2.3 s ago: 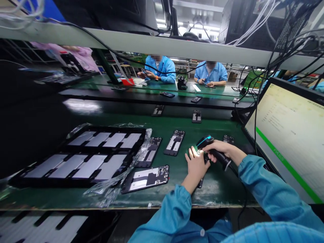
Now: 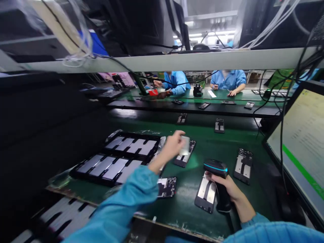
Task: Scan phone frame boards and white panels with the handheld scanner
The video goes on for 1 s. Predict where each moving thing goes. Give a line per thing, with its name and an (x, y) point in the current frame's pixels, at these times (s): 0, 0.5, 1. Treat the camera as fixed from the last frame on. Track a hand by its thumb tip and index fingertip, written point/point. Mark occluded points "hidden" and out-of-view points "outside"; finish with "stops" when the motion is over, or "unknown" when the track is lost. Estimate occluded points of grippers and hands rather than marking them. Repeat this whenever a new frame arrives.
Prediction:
black handheld barcode scanner: (217, 172) (215, 173) (209, 167)
white rectangular panel: (184, 145) (191, 156) (195, 209)
left hand: (178, 139)/(179, 134) (190, 154)/(193, 149) (202, 199)/(205, 192)
right hand: (210, 177)/(207, 171) (211, 176)/(208, 169) (204, 168)/(201, 170)

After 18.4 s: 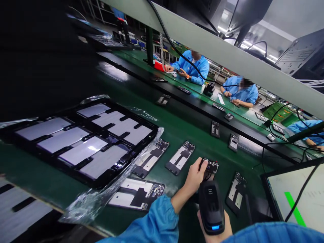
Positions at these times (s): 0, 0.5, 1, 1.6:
black handheld barcode scanner: (211, 206) (215, 213) (219, 220) (211, 209)
black phone frame board: (208, 175) (205, 180) (202, 186) (207, 176)
left hand: (206, 161)/(203, 169) (210, 184)/(204, 157) (209, 183)/(209, 181) (209, 170)/(207, 171)

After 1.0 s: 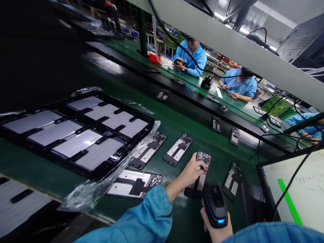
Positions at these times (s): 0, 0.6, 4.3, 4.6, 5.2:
black handheld barcode scanner: (215, 205) (208, 195) (234, 126) (232, 129) (220, 188)
black phone frame board: (198, 175) (202, 166) hidden (198, 181) (187, 191)
black phone frame board: (217, 124) (217, 124) (229, 131) (229, 134) (217, 160)
left hand: (206, 172)/(206, 171) (205, 160)/(204, 161) unknown
right hand: (201, 205)/(205, 214) (199, 199)/(200, 203) (230, 132)/(235, 131) (230, 134)/(237, 134) (215, 202)/(219, 207)

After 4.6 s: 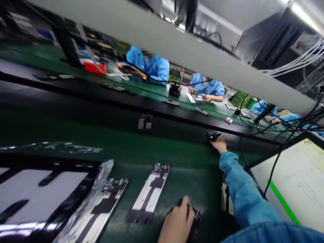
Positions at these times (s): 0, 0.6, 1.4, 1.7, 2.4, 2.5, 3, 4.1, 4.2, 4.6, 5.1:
black handheld barcode scanner: (214, 136) (220, 235) (223, 240) (220, 239) (219, 236) (220, 237) outside (217, 239) (217, 239) (218, 240) outside
black phone frame board: (190, 228) outside outside outside outside outside outside outside outside outside outside
black phone frame board: (213, 142) (207, 181) stops
left hand: (190, 209)/(192, 208) outside/(190, 216) outside/(188, 219) outside/(191, 224) outside/(190, 227) outside/(189, 227) outside/(190, 226) outside/(188, 230) outside/(188, 230) outside/(189, 229) outside/(191, 228)
right hand: (213, 144)/(220, 140) outside outside outside outside outside outside outside outside outside outside

